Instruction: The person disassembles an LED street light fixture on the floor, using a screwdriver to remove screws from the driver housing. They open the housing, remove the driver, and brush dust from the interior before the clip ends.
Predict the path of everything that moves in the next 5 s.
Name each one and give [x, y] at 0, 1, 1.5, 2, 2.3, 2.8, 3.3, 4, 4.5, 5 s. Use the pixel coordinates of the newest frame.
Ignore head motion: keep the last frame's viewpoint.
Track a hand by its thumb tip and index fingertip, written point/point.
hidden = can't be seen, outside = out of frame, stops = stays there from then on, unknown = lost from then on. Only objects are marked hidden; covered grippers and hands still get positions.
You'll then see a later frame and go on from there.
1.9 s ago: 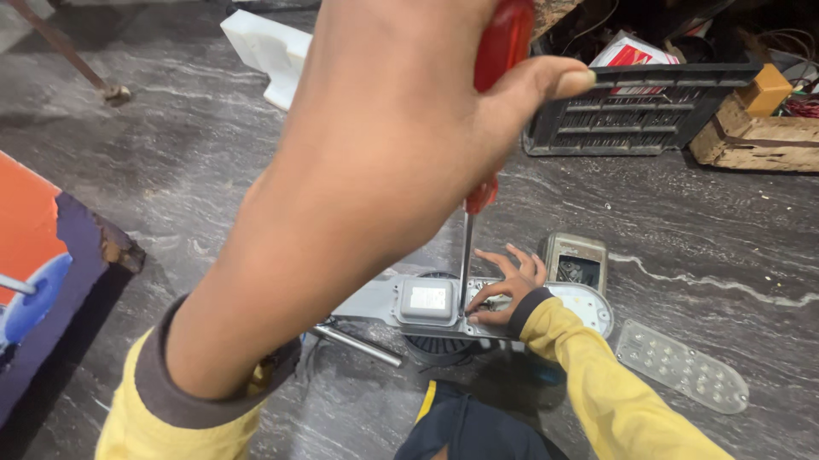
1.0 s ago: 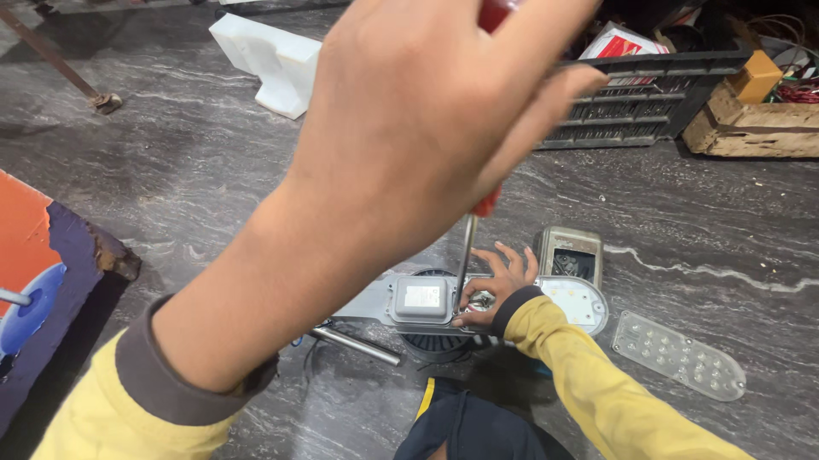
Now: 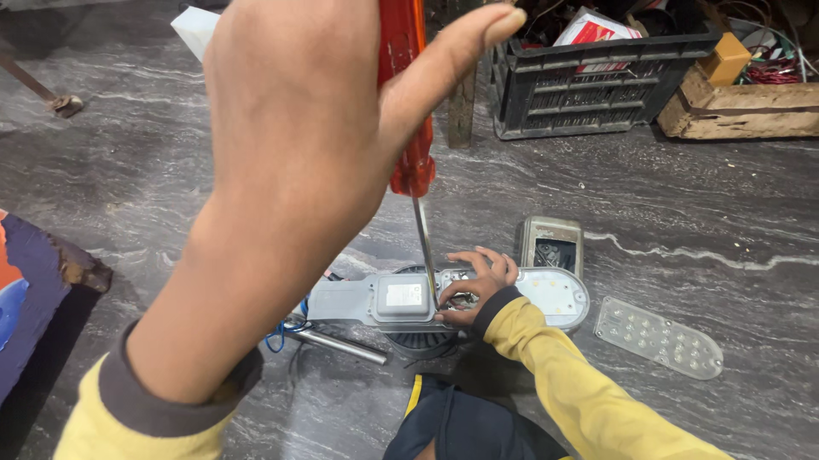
long screwdriver with red handle: [412, 176] [420, 183] [416, 172] [419, 189] [403, 192] [407, 198] [397, 200] [408, 213] [403, 215] [394, 219]
left hand: [471, 45]/[399, 23] [398, 122]/[351, 104] [347, 94]/[302, 82] [339, 156]/[299, 136] [327, 167]/[287, 141] [321, 172]/[285, 140] [303, 176]/[266, 142] [294, 175]/[257, 134] [281, 169]/[240, 124] [266, 166]/[222, 114]

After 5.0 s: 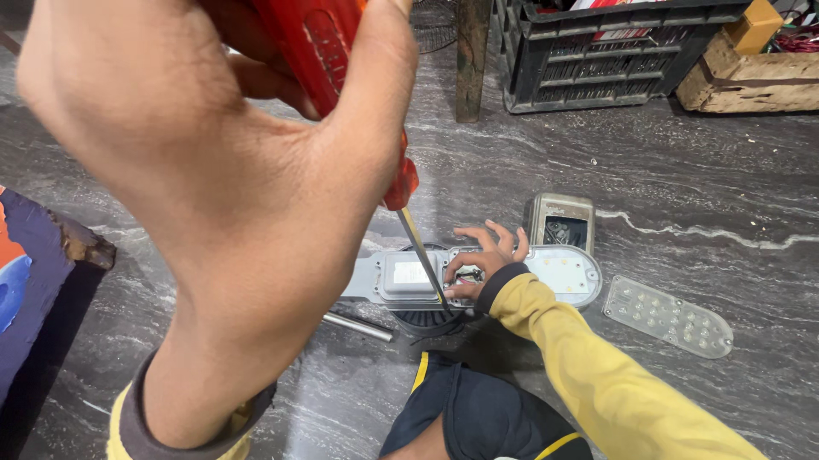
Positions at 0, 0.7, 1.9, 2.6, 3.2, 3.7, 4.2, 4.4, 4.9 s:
long screwdriver with red handle: [399, 187] [361, 167] [387, 204] [353, 240] [349, 250] stops
left hand: [259, 120]/[207, 57] [235, 126]/[180, 50] [396, 212]/[407, 184] [397, 187]/[390, 156] [390, 204]/[372, 168] [429, 314]/[433, 246] [425, 309]/[419, 265] [424, 308]/[420, 264] [421, 303]/[423, 257]
right hand: [450, 301]/[455, 283] [462, 270]/[458, 261] [488, 258]/[471, 254] [490, 259]/[476, 235] [494, 257]/[475, 234] [498, 257]/[474, 238] stops

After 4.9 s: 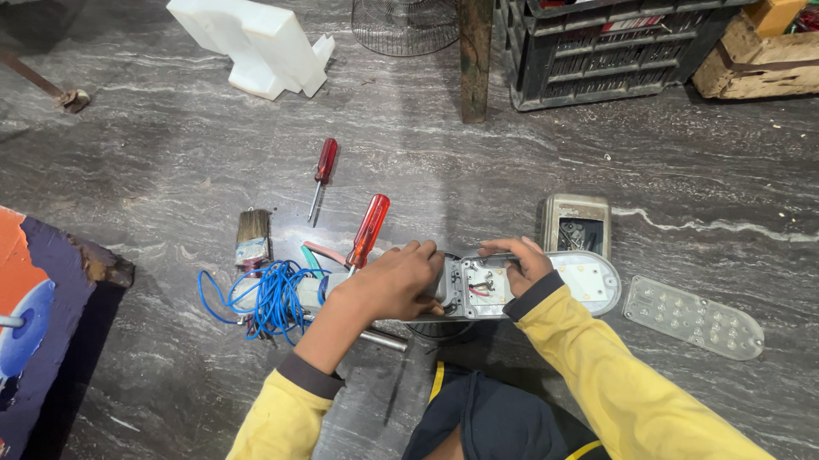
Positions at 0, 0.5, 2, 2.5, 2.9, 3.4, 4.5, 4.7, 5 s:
square gray driver housing cover: [435, 285] [428, 263] [485, 227] [509, 219] [532, 217] stops
left hand: [435, 313]/[435, 264] [432, 284]/[432, 225] [438, 222]/[460, 206] [467, 201]/[483, 194] [508, 196]/[509, 186] [511, 207]/[484, 183] [510, 245]/[528, 220] [508, 250]/[524, 230] [511, 257]/[518, 236]
right hand: [510, 266]/[486, 246] [509, 264]/[485, 247] [525, 238]/[511, 216] [567, 228]/[516, 201] [587, 217]/[534, 204] [578, 219]/[535, 202] [581, 211]/[535, 197] stops

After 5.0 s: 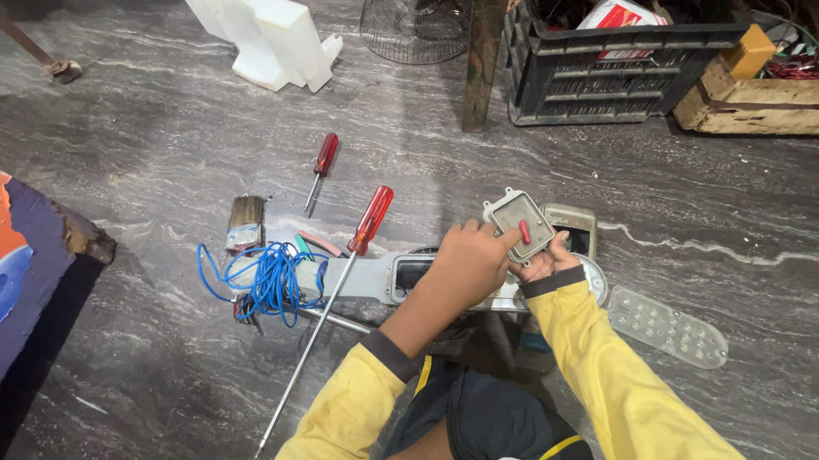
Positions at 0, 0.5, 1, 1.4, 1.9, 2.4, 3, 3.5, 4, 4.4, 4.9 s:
paintbrush with dark red handle: [244, 238] [244, 238] [244, 238] [244, 238] [244, 238] [244, 238] [244, 238] [244, 238] [239, 250] [196, 295] [198, 167]
left hand: [504, 258]/[512, 239] [544, 217]/[507, 146] [468, 165]/[475, 129] [518, 217]/[558, 190] [490, 232]/[496, 193] [488, 213]/[461, 163] [405, 189]/[384, 162] [187, 281]/[171, 274] [254, 312]/[247, 304] [242, 303]/[194, 297] [196, 271]/[175, 254]
right hand: [566, 219]/[523, 204] [561, 220]/[522, 205] [562, 222]/[523, 208] [559, 221]/[521, 209] [563, 223]/[521, 207] [564, 225]/[520, 209] [564, 227]/[521, 207] [564, 238]/[523, 219] [565, 242]/[522, 225] [561, 241]/[521, 222] [556, 235]/[519, 216]

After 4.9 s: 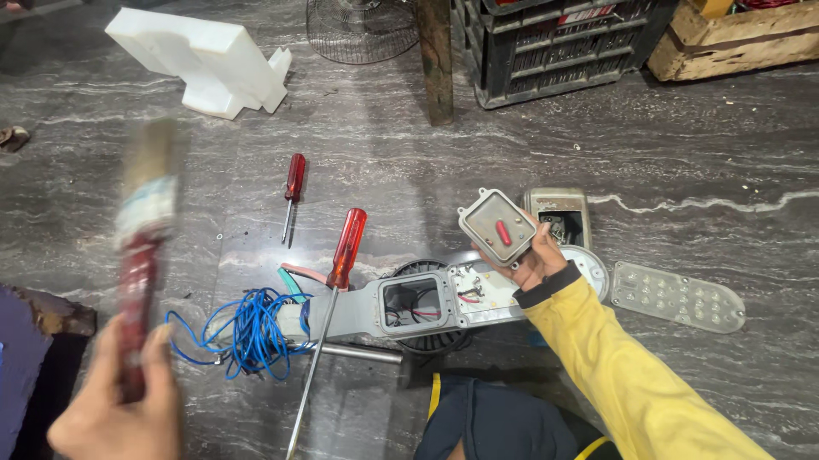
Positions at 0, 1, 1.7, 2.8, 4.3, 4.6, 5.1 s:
paintbrush with dark red handle: [143, 233] [447, 257] [447, 257] [421, 221] [453, 248] [368, 192] [436, 236]
left hand: [168, 342]/[141, 328] [395, 350]/[391, 307] [386, 350]/[373, 301] [398, 342]/[374, 302] [401, 340]/[392, 292] [353, 301]/[333, 261] [401, 326]/[383, 291]
right hand: [547, 222]/[506, 207] [536, 219]/[505, 204] [539, 222]/[505, 207] [540, 225]/[507, 204] [539, 223]/[512, 203] [539, 226]/[510, 205] [515, 243]/[515, 209]

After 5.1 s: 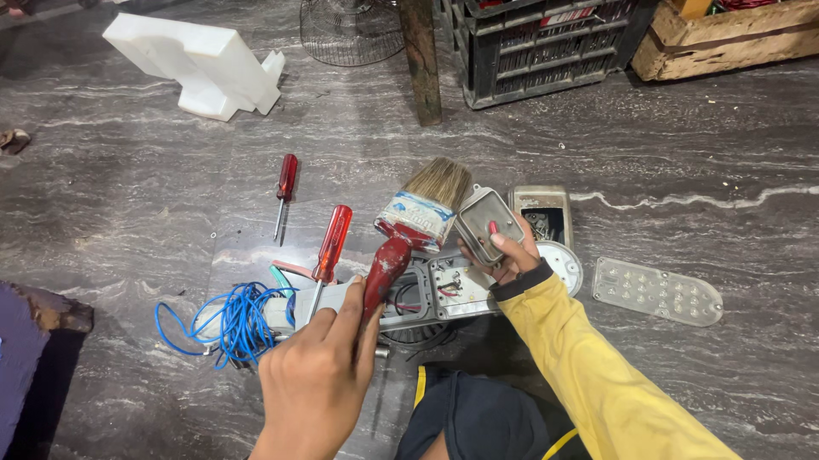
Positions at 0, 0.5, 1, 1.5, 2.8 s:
paintbrush with dark red handle: [411, 230] [401, 229] [404, 236] [428, 240] [330, 198]
left hand: [378, 316]/[360, 282] [369, 316]/[346, 279] [371, 322]/[349, 286] [371, 331]/[353, 300] [317, 292]/[287, 284]
right hand: [498, 239]/[499, 206] [504, 244]/[508, 203] [496, 250]/[504, 209] [501, 235]/[504, 207] [512, 222]/[497, 201]

